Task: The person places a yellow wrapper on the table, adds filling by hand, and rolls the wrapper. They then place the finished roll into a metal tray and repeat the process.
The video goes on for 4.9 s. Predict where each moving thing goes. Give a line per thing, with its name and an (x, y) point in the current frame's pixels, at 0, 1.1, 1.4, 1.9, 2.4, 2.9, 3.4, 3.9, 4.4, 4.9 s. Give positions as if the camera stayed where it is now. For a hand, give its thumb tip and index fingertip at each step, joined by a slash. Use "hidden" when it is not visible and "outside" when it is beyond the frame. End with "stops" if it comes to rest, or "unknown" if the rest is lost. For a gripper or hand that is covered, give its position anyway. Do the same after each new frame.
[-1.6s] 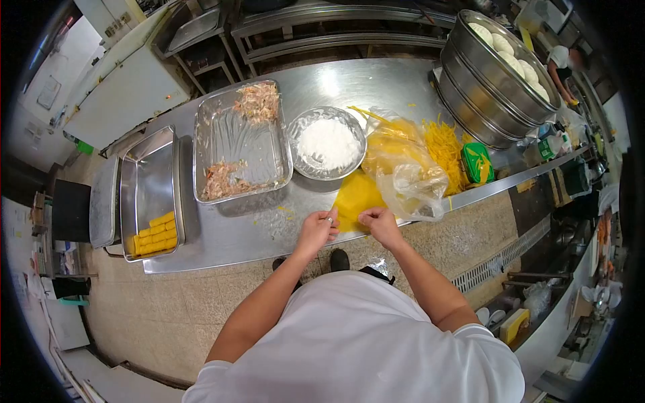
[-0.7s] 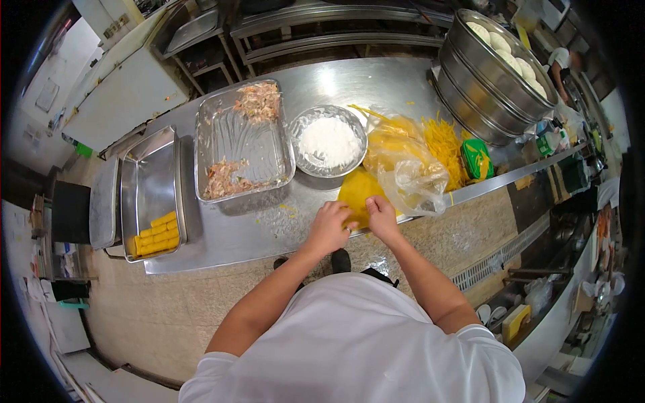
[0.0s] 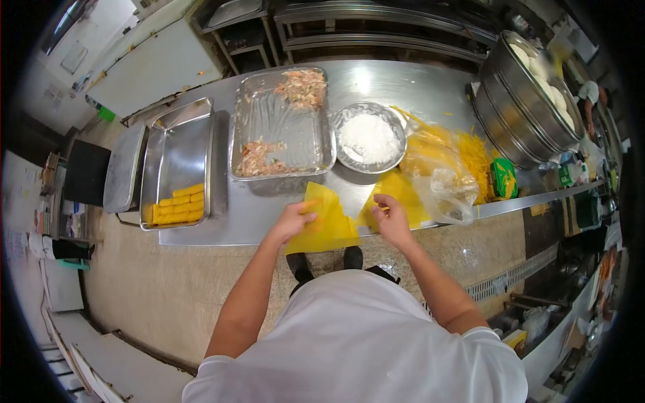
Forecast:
yellow spring roll wrapper: (324, 222) (273, 212) stops
portion of meat filling: hidden hidden hidden (266, 163) (271, 165) (265, 199) (261, 228) (261, 225) (267, 224) (270, 223)
left hand: (316, 215)/(321, 203) (260, 221)/(257, 208) (259, 225)/(257, 212) (260, 224)/(255, 213) (259, 224)/(255, 214) (252, 227)/(252, 216) (248, 233)/(246, 223) (247, 232)/(247, 223) (248, 231)/(247, 222) (247, 229)/(245, 218)
right hand: (372, 210)/(373, 198) (291, 209)/(293, 195) (269, 189)/(280, 152) (268, 175)/(265, 165) (271, 170)/(273, 166) (261, 203)/(261, 201) (265, 229)/(263, 225) (266, 227)/(262, 222) (281, 225)/(277, 218) (290, 168)/(294, 169)

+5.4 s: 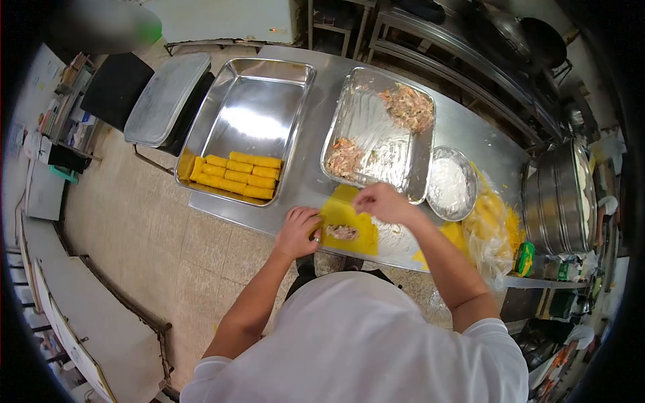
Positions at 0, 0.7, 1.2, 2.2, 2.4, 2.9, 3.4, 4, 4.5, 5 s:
left hand: (316, 232)/(319, 220) (316, 233)/(319, 221) (314, 230)/(313, 219) (344, 246)/(343, 236) (340, 252)/(344, 237) (337, 253)/(341, 226) (327, 255)/(342, 239) (341, 240)/(345, 229) (341, 236)/(345, 225) (342, 225)/(344, 215)
right hand: (360, 208)/(355, 206) (391, 179)/(385, 171) (398, 220)/(397, 213) (357, 242)/(359, 241) (355, 241)/(357, 236) (347, 248)/(345, 242) (357, 256)/(348, 242) (350, 245)/(349, 234) (351, 238)/(350, 227) (352, 229)/(353, 220)

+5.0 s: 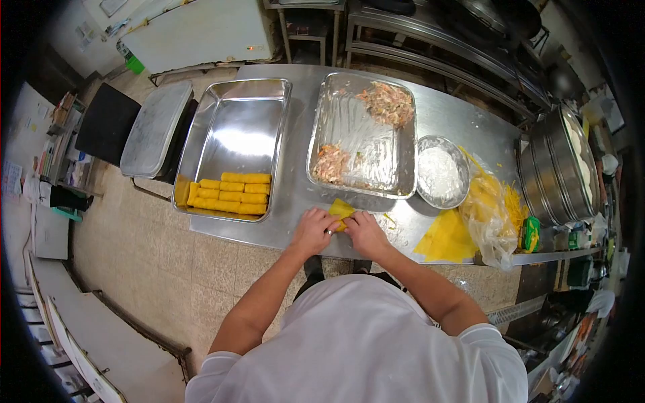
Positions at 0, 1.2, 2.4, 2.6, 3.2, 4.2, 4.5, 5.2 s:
yellow spring roll wrapper: (341, 216) (352, 228) (355, 232) (356, 233) hidden (353, 227) (352, 222) (356, 215)
left hand: (336, 229)/(336, 218) (348, 243)/(351, 231) stops
right hand: (347, 232)/(346, 222) (431, 196)/(421, 182) (377, 237)/(366, 226) (380, 240)/(368, 228) (380, 235)/(364, 222) (360, 239)/(362, 226) (360, 230)/(362, 216) (367, 228)/(369, 204)

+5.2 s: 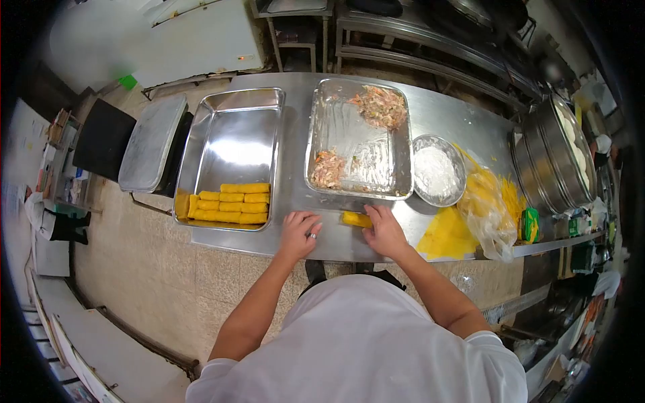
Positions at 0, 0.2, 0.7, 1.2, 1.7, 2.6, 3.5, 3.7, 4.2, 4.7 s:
yellow spring roll wrapper: (356, 219) (349, 217) (249, 170) (206, 186) stops
yellow spring roll wrapper: (446, 235) (446, 235) hidden hidden hidden (451, 237) (422, 232) (384, 230) (356, 230) (356, 230)
left hand: (320, 226)/(319, 217) (305, 231)/(302, 224) (304, 233)/(300, 223) (302, 232)/(298, 223) (302, 232)/(297, 223) (348, 241)/(347, 233) (395, 234)/(391, 231) (359, 233)/(352, 231) (337, 243)/(335, 234) (334, 245)/(333, 238)
right hand: (367, 230)/(369, 207) (353, 228)/(351, 209) (247, 180)/(246, 171) (210, 184)/(206, 182) (209, 180)/(204, 177) (433, 252)/(437, 244) (451, 246)/(451, 241) (437, 242)/(436, 235) (347, 219)/(348, 180) (327, 200)/(327, 182)

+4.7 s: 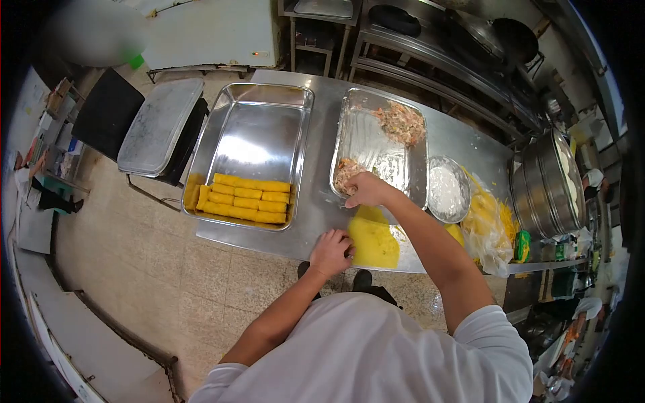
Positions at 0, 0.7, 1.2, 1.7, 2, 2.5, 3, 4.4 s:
portion of meat filling: (349, 186) (365, 244) (361, 249) (368, 250) (371, 249) (371, 249) (366, 249) (371, 247)
right hand: (349, 206)/(348, 189) (366, 247)/(362, 244) (372, 251)/(369, 249) (378, 255)/(377, 246) (374, 221)/(375, 206) (347, 202)/(346, 197) (377, 248)/(374, 247) (430, 225)/(429, 221)

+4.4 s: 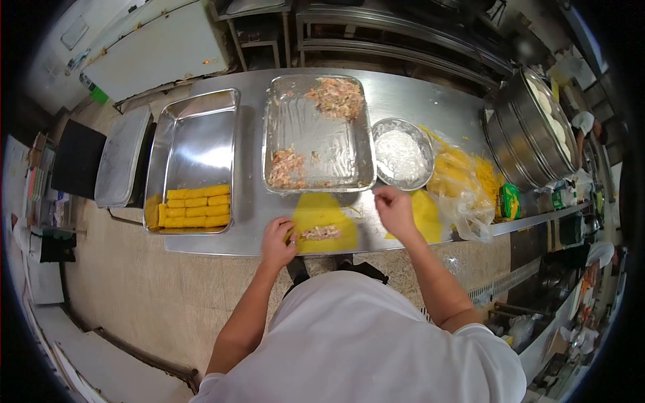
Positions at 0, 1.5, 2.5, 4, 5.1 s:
left hand: (294, 234)/(293, 224) (321, 244)/(318, 232) (310, 253)/(316, 225) (318, 249)/(319, 239) (317, 252)/(318, 243)
right hand: (377, 199)/(375, 194) (338, 238)/(339, 237) (330, 247)/(325, 239) (332, 246)/(327, 235) (336, 228)/(326, 218)

